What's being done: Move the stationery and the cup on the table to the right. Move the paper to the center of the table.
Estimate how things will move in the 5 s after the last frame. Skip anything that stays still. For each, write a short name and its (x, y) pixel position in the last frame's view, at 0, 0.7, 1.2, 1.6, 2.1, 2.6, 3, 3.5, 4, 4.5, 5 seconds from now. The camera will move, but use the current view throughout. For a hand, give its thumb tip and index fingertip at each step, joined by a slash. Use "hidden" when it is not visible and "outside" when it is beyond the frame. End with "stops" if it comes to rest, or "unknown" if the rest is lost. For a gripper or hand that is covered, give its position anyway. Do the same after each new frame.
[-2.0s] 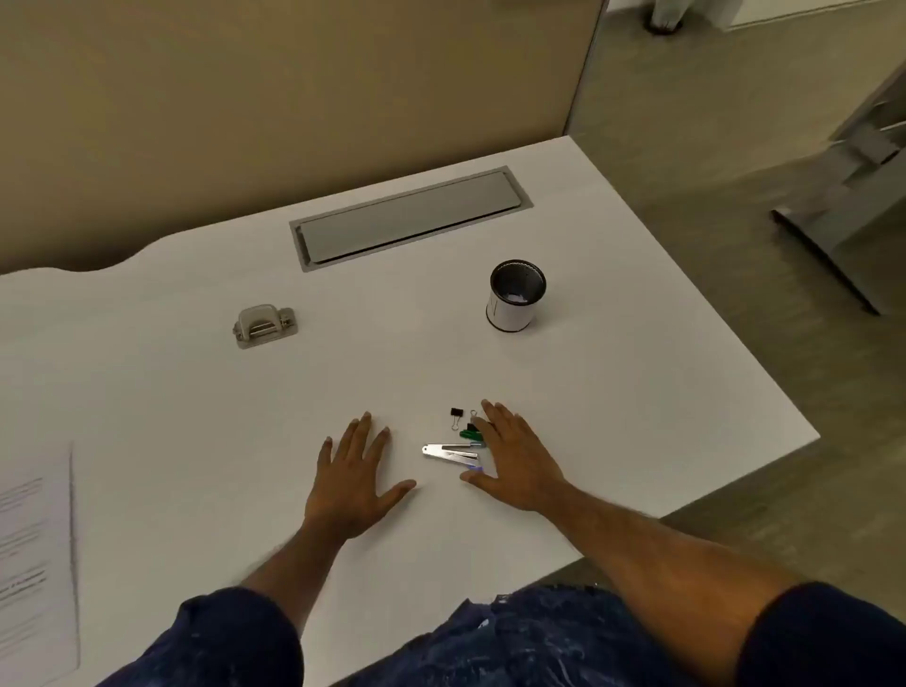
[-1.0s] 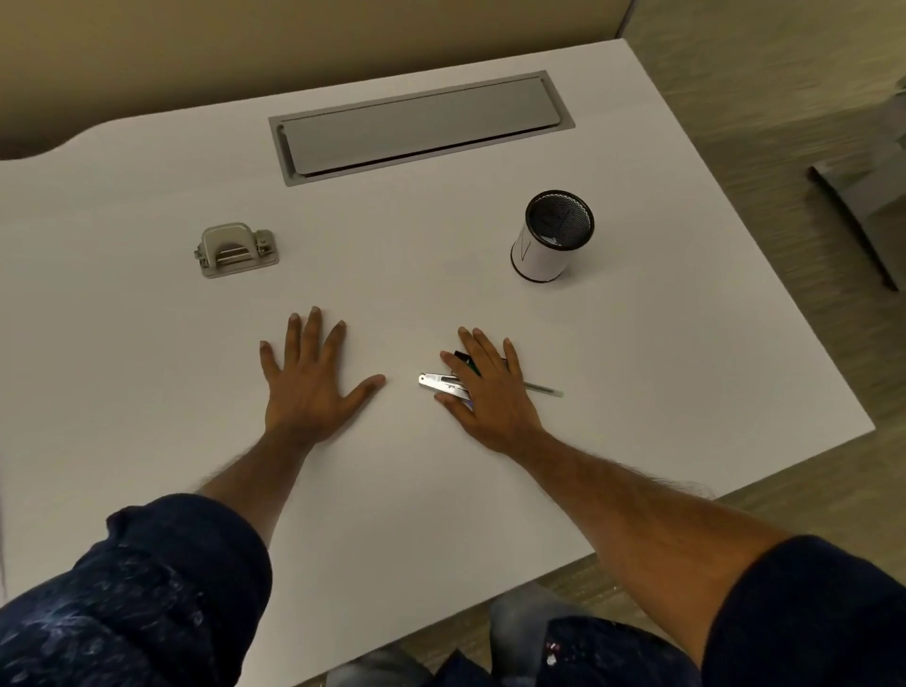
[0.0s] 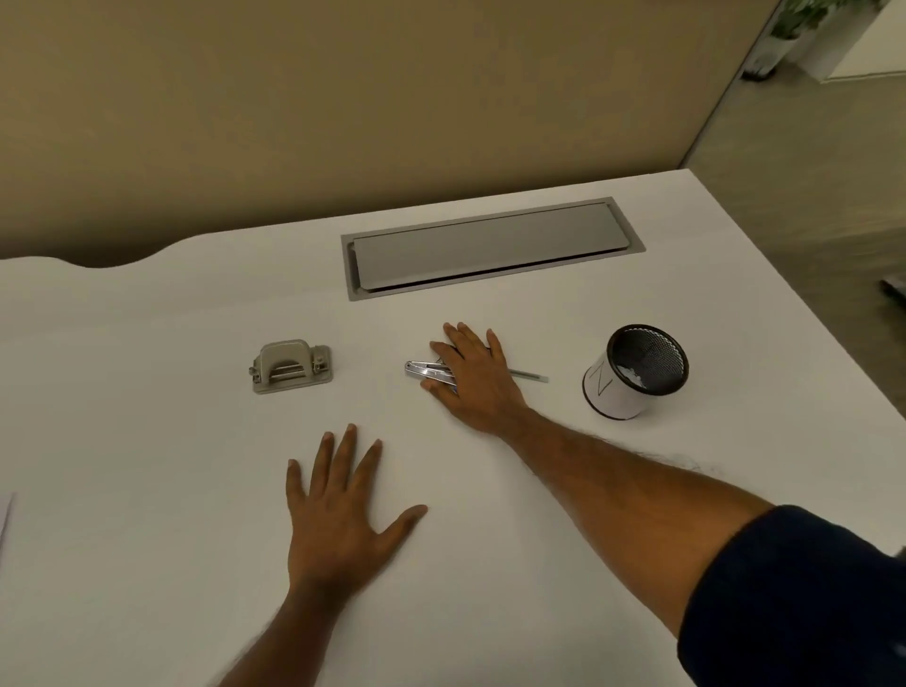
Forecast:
bunch of stationery (stapler, pens, binder clips): (443, 371) (439, 355) (455, 349) stops
stack of printed paper: (4, 521) (4, 521) (4, 521) (4, 521) (4, 521) (4, 521) (4, 521) (4, 521) outside outside outside
left hand: (415, 504)/(374, 444) (412, 499)/(374, 446) (411, 504)/(372, 442) (340, 588)/(304, 500) outside/(136, 593) outside outside outside outside outside outside
right hand: (428, 378)/(436, 341) (415, 367)/(434, 326) (449, 439)/(466, 380) (424, 514)/(439, 436) (337, 608)/(363, 512) (123, 673)/(164, 557) outside/(4, 590) outside outside/(10, 635) outside outside/(6, 638)

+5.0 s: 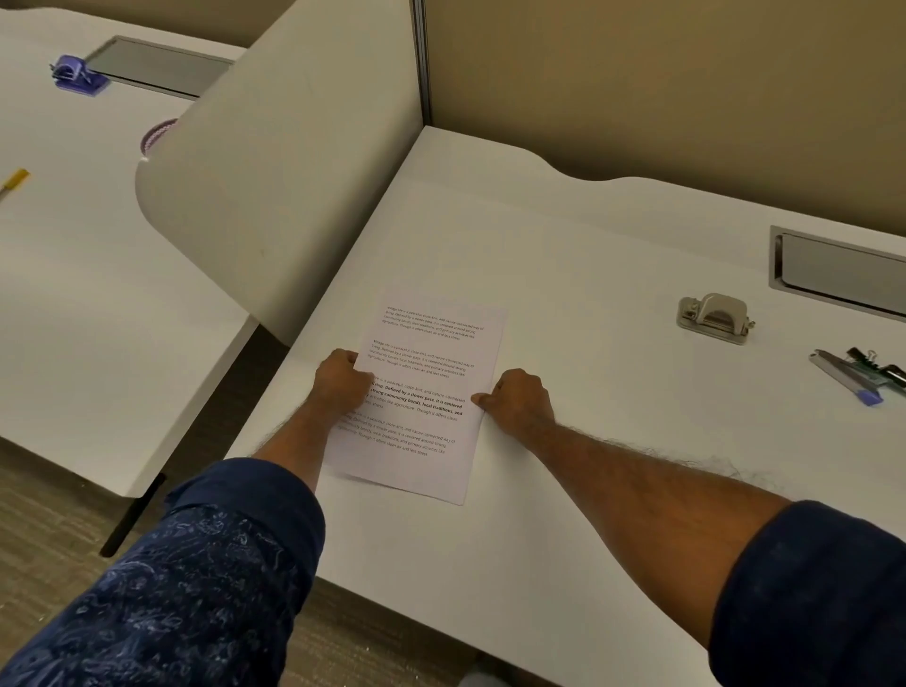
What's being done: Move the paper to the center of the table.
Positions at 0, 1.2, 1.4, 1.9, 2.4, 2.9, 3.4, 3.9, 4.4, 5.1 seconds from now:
stack of printed paper: (422, 394) (423, 392) (431, 392) (486, 388) (575, 403) (658, 397) (669, 394) (667, 406) (675, 402) (677, 401)
left hand: (370, 372)/(356, 361) (370, 369)/(371, 361) (377, 371)/(380, 362) (437, 362)/(444, 352) (540, 367)/(549, 373) (592, 408)/(609, 414) (636, 433)/(625, 403) (614, 407)/(612, 388) (628, 375)/(631, 362) (628, 371)/(635, 358)
right hand: (475, 394)/(498, 397) (492, 379)/(503, 394) (500, 379)/(514, 379) (543, 402)/(536, 384) (648, 425)/(644, 404) (731, 437)/(727, 414) (740, 442)/(742, 421) (842, 407)/(817, 398) (807, 411)/(793, 403) (806, 410)/(796, 402)

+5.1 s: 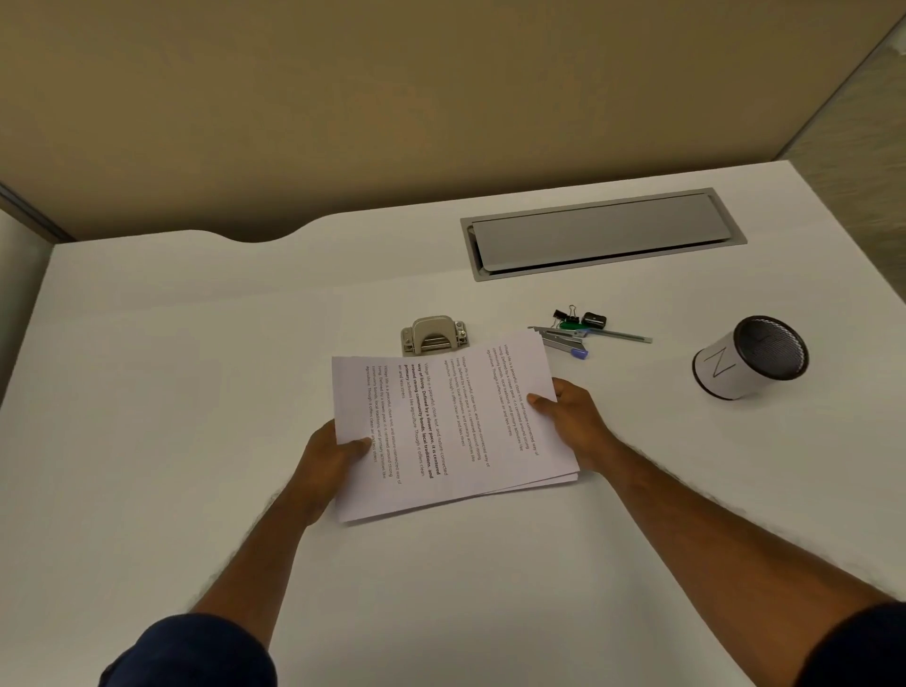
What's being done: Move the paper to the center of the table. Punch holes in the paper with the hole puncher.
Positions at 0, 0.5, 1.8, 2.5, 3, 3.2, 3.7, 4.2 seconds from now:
stack of printed paper: (450, 422) (445, 416) (446, 405) stops
left hand: (365, 442)/(370, 421) (360, 423)/(360, 406) (360, 407)/(342, 389) (359, 403)/(345, 392) (352, 403)/(345, 394) stops
right hand: (532, 396)/(527, 388) (526, 389)/(528, 387) (524, 368)/(531, 357) (518, 335)/(520, 328) (419, 326)/(427, 318) (423, 329)/(434, 317) (419, 327)/(454, 312) (420, 326)/(459, 314)

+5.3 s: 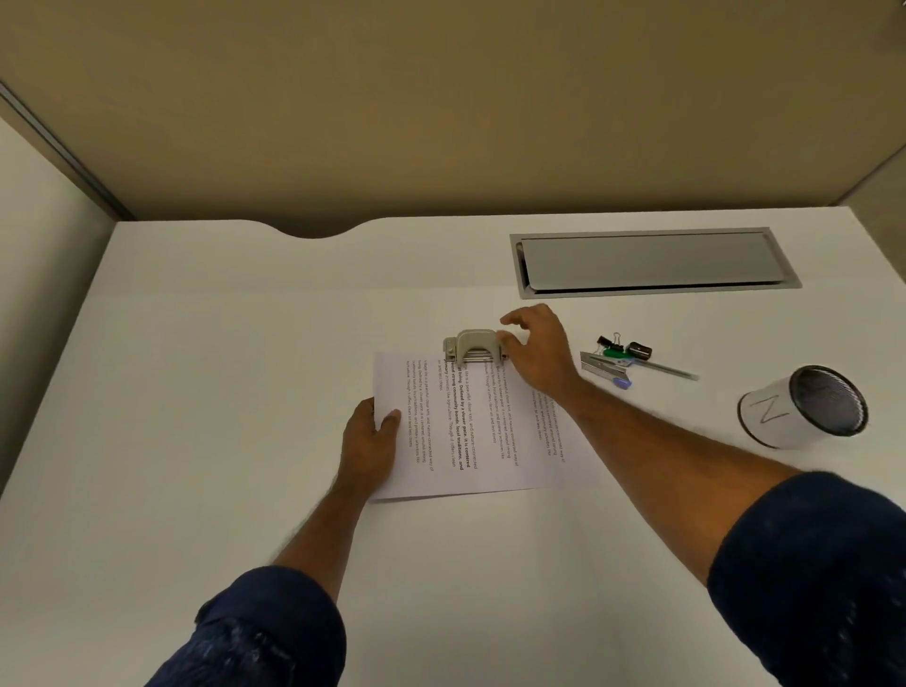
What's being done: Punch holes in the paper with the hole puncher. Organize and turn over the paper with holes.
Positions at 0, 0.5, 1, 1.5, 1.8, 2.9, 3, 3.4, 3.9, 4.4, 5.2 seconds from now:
stack of printed paper: (481, 421) (483, 422) (480, 440) (477, 462) (484, 461) (585, 527) (596, 551) (595, 492) (561, 492) (565, 487) (563, 471)
left hand: (391, 410)/(388, 405) (392, 414)/(389, 406) (389, 434)/(386, 421) (384, 463)/(382, 450) (389, 482)/(387, 464) (482, 520)/(495, 483) (487, 514)/(503, 485) (537, 502)/(508, 443) (496, 504)/(485, 472) (504, 496)/(477, 454) (492, 473)/(496, 454)
right hand: (501, 333)/(504, 323) (570, 405)/(586, 396) (568, 423)/(585, 409) (608, 451)/(617, 481) (550, 544)/(539, 573) (670, 493)/(643, 456) (676, 483)/(646, 457) (655, 494)/(663, 420) (611, 488)/(626, 453) (623, 475)/(640, 431) (628, 460)/(642, 424)

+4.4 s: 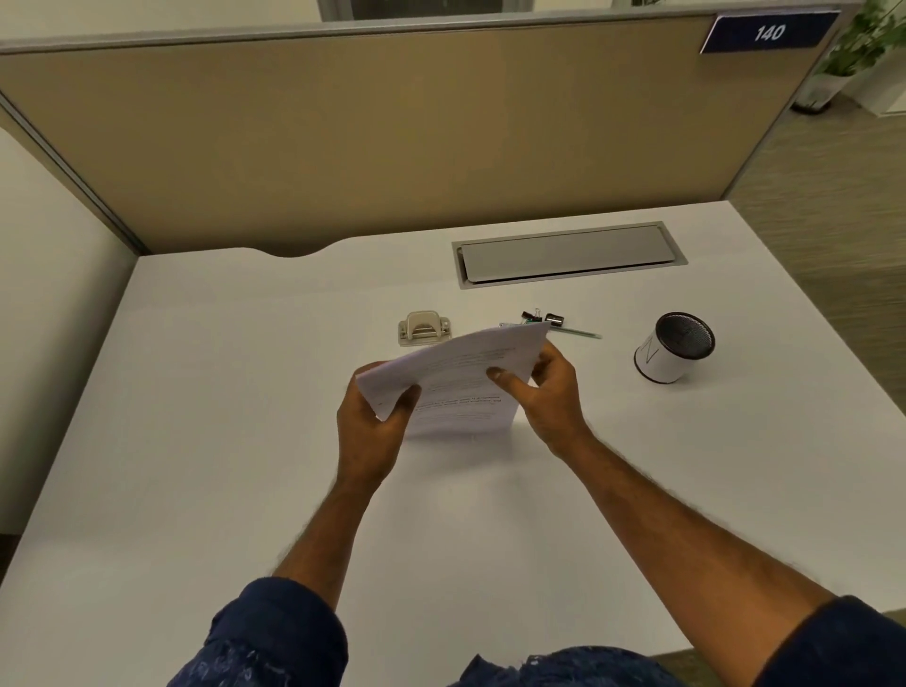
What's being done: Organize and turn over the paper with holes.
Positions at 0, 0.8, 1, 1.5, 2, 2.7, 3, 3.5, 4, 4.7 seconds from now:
stack of printed paper: (456, 381) (454, 370) (438, 346) (439, 328) (453, 357) (454, 383) (455, 365) (453, 357) (454, 349) (425, 395)
left hand: (413, 388)/(396, 365) (404, 373)/(406, 361) (391, 355)/(390, 337) (373, 367)/(355, 339) (362, 396)/(365, 379) (385, 413)/(383, 402) (370, 380)/(362, 365) (387, 405)/(349, 387) (399, 397)/(413, 389) (351, 402)/(367, 398)
right hand: (492, 368)/(506, 342) (498, 360)/(508, 337) (509, 366)/(532, 342) (525, 366)/(527, 341) (529, 360)/(530, 334) (515, 376)/(521, 361) (536, 354)/(540, 341) (552, 371)/(553, 349) (541, 406)/(546, 380) (480, 382)/(474, 366)

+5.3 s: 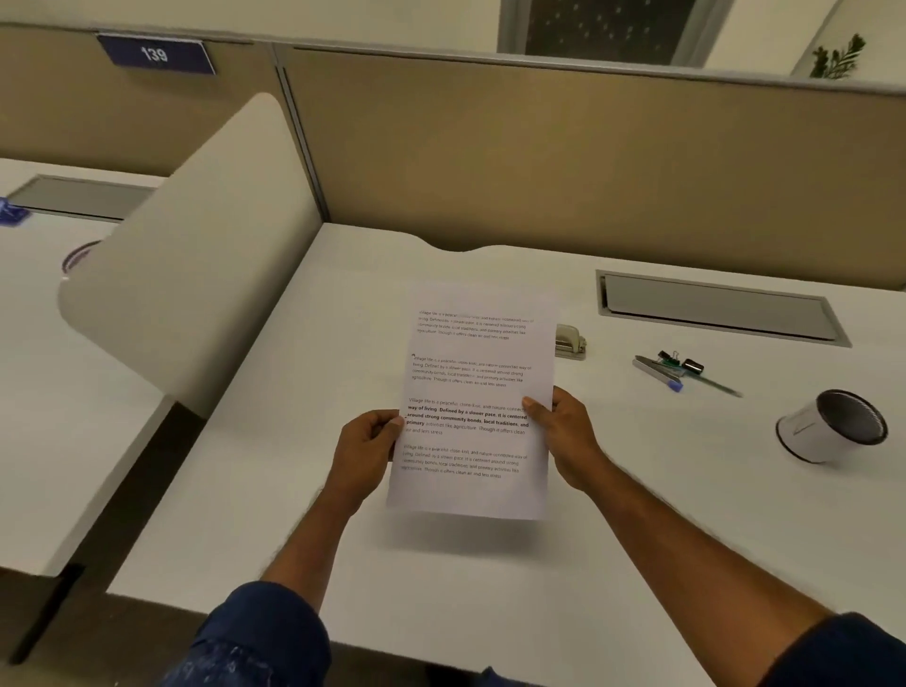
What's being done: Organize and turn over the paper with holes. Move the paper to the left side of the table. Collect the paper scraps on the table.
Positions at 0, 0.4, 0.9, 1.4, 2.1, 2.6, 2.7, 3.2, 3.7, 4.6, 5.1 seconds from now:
stack of printed paper: (474, 401) (395, 413) (342, 440) (323, 440) stops
tiny paper scraps: (553, 461) (553, 461) (553, 461) (553, 461) (553, 461) (553, 461) (553, 461) (553, 461) (553, 461) (547, 439) (565, 439)
left hand: (395, 419)/(407, 419) (326, 424)/(336, 438) (276, 437)/(285, 452) (257, 438)/(261, 446) (278, 448)/(263, 436) (376, 451)/(368, 433) (394, 457)/(388, 436) (472, 465)/(466, 439) (503, 450)/(496, 424) (543, 449)/(529, 414) (526, 462)/(509, 425)
right hand: (525, 400)/(521, 387) (443, 409)/(440, 398) (389, 429)/(385, 422) (368, 436)/(361, 437) (389, 453)/(400, 425) (479, 468)/(482, 439) (505, 473)/(508, 445) (589, 483)/(598, 458) (609, 442)/(628, 409) (566, 440)/(577, 399) (582, 426)/(599, 392)

